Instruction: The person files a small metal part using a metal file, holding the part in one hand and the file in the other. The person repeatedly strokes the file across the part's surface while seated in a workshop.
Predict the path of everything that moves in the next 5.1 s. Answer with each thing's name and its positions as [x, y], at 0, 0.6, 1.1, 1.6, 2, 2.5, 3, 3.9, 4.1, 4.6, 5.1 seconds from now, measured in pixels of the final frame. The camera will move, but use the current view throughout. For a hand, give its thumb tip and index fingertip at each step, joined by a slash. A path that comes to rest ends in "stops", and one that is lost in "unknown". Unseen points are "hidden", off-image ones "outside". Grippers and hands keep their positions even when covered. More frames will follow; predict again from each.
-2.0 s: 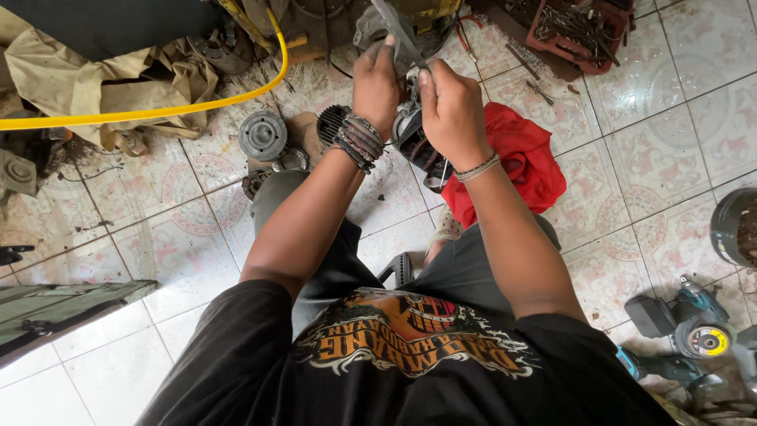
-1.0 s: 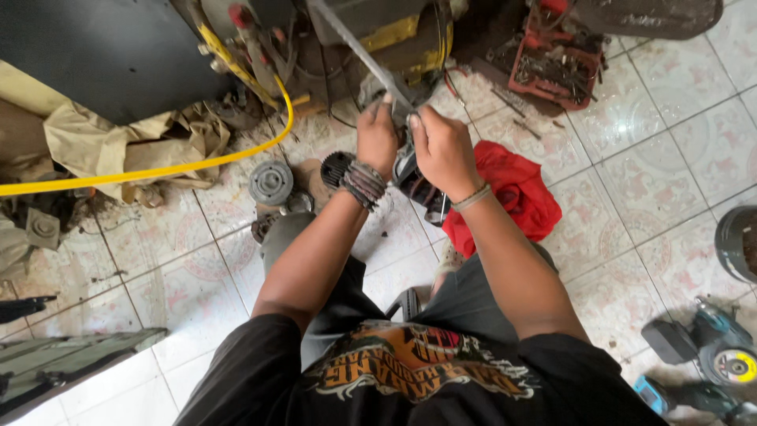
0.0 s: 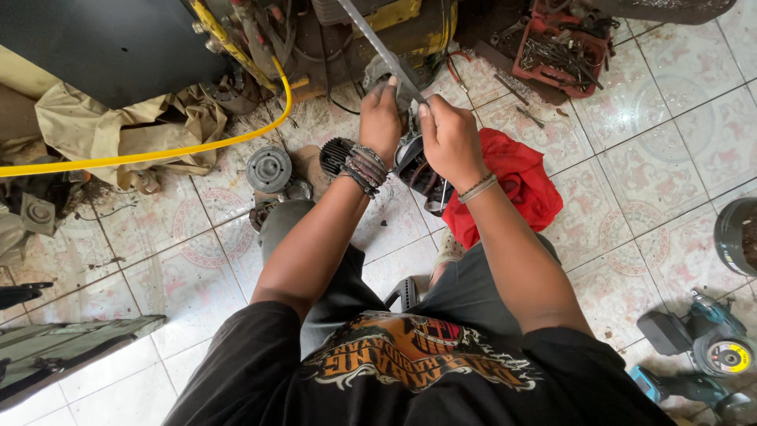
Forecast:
long thin metal strip: [378, 47] [375, 52] [387, 56] [389, 55] [386, 65] [384, 63] [375, 65] [376, 65] [379, 65] [376, 68] [369, 98]
flat grey metal file: [405, 85] [391, 79] [406, 88] [406, 86] [391, 79] [393, 85] [381, 87] [391, 95] [393, 93] [390, 96] [380, 118]
left hand: [394, 77]/[404, 96] [380, 71]/[391, 91] [396, 81]/[404, 99] [398, 83]/[403, 103] [378, 70]/[396, 79] [382, 76]/[400, 90] [379, 100]/[374, 72] [387, 107]/[381, 82] [388, 102]/[382, 83] [377, 91]/[385, 112] [362, 105]/[368, 133]
right hand: [421, 108]/[431, 123] [422, 114]/[432, 133] [418, 101]/[428, 118] [424, 105]/[435, 123] [419, 114]/[427, 131] [411, 105]/[418, 120] [408, 117]/[415, 130] [404, 113]/[413, 123] [408, 113]/[415, 125] [405, 116]/[413, 128] [405, 152]/[413, 167]

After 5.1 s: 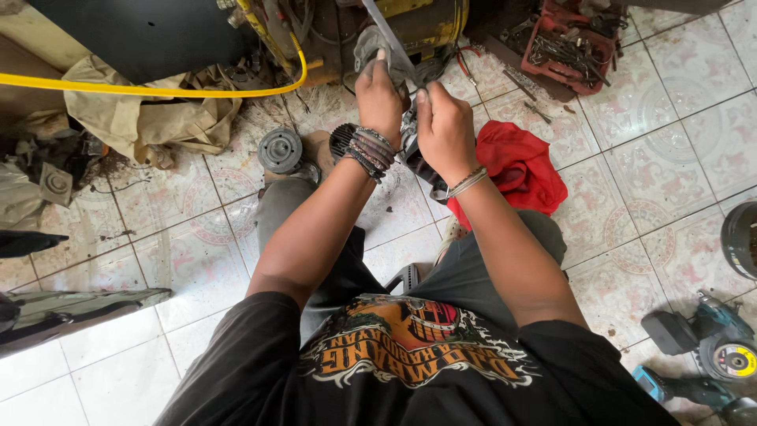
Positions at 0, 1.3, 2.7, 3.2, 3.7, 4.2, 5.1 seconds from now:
long thin metal strip: [388, 35] [433, 149] [419, 101] [425, 41] [517, 54] [476, 72] [428, 82]
flat grey metal file: [396, 66] [411, 167] [421, 166] [432, 138] [414, 111] [429, 112] [415, 94]
left hand: [379, 53]/[383, 82] [402, 193]/[405, 186] [406, 155]/[401, 177] [410, 141]/[412, 150] [419, 144]/[426, 106] [431, 118]/[438, 117] [411, 107]/[414, 116]
right hand: [421, 93]/[427, 111] [416, 176]/[431, 169] [430, 176]/[450, 171] [446, 146]/[463, 131] [483, 102]/[494, 103] [461, 121]/[473, 127] [454, 127]/[460, 136]

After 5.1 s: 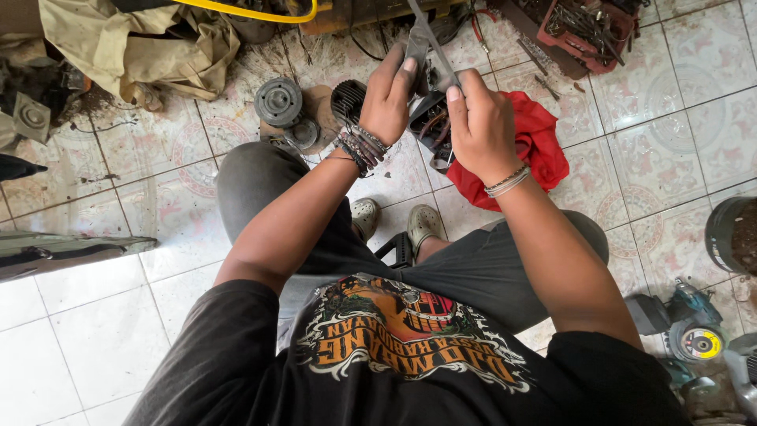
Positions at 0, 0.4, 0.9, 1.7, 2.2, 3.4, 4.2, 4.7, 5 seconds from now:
long thin metal strip: [431, 38] [413, 38] [408, 36] [394, 17] [394, 20] [392, 2] [387, 14] outside outside
flat grey metal file: [416, 50] [413, 48] [415, 54] [408, 39] [414, 46] [421, 65] [405, 51] [421, 71] [414, 64]
left hand: [411, 62]/[413, 75] [408, 59]/[424, 50] [418, 62]/[412, 77] [408, 52]/[409, 60] [416, 59]/[419, 65] [424, 68]/[417, 57] [408, 56]/[408, 62] [422, 75]/[413, 65] [418, 68]/[407, 62]
right hand: [453, 89]/[458, 100] [443, 95]/[443, 97] [450, 85]/[457, 114] [443, 91]/[449, 115] [441, 85]/[448, 108] [445, 81]/[441, 111] [439, 90]/[443, 113] [441, 93]/[438, 119] [443, 95]/[438, 122]

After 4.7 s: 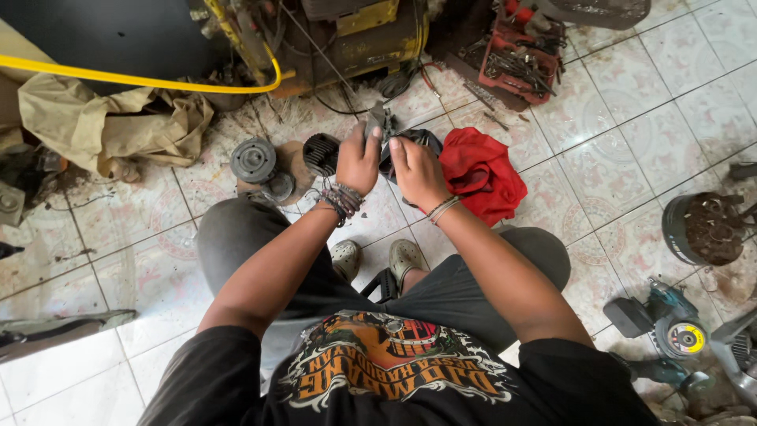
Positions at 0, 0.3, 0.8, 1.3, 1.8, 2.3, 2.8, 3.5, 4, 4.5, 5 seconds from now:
long thin metal strip: [329, 62] [329, 66] [328, 66] [329, 70] [329, 66] [338, 69] [336, 73] [334, 74] [334, 73] [344, 75] [343, 82]
flat grey metal file: [375, 123] [368, 118] [377, 131] [358, 113] [358, 110] [372, 116] [356, 101] [354, 101] [353, 100] [367, 115] [362, 113]
left hand: [375, 126]/[368, 118] [372, 120]/[363, 117] [379, 133]/[373, 130] [360, 116]/[359, 115] [361, 111]/[363, 113] [375, 121]/[371, 117] [360, 108]/[358, 104] [358, 110]/[355, 106] [357, 109]/[357, 110] [371, 121]/[364, 133] [366, 120]/[364, 127]

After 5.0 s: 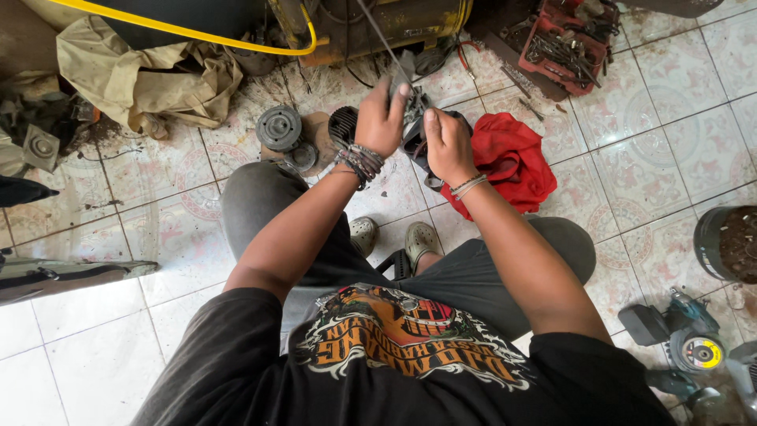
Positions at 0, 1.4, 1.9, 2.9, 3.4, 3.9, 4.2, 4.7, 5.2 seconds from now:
flat grey metal file: [402, 78] [402, 72] [410, 83] [391, 67] [406, 80] [403, 76] [410, 83] [403, 75] [404, 75]

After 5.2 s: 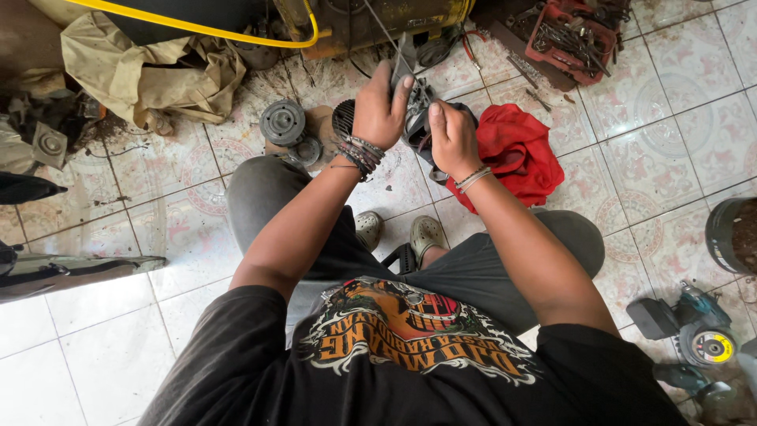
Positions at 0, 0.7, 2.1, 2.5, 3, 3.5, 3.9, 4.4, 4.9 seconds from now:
flat grey metal file: [403, 66] [400, 65] [413, 78] [414, 77] [408, 71] [398, 60] [397, 61] [401, 66] [405, 69]
left hand: [409, 77]/[399, 84] [406, 78]/[399, 79] [418, 88]/[402, 95] [418, 89]/[402, 94] [411, 83]/[408, 83] [398, 71]/[400, 80] [394, 70]/[398, 86] [391, 73]/[401, 91] [404, 79]/[410, 80]

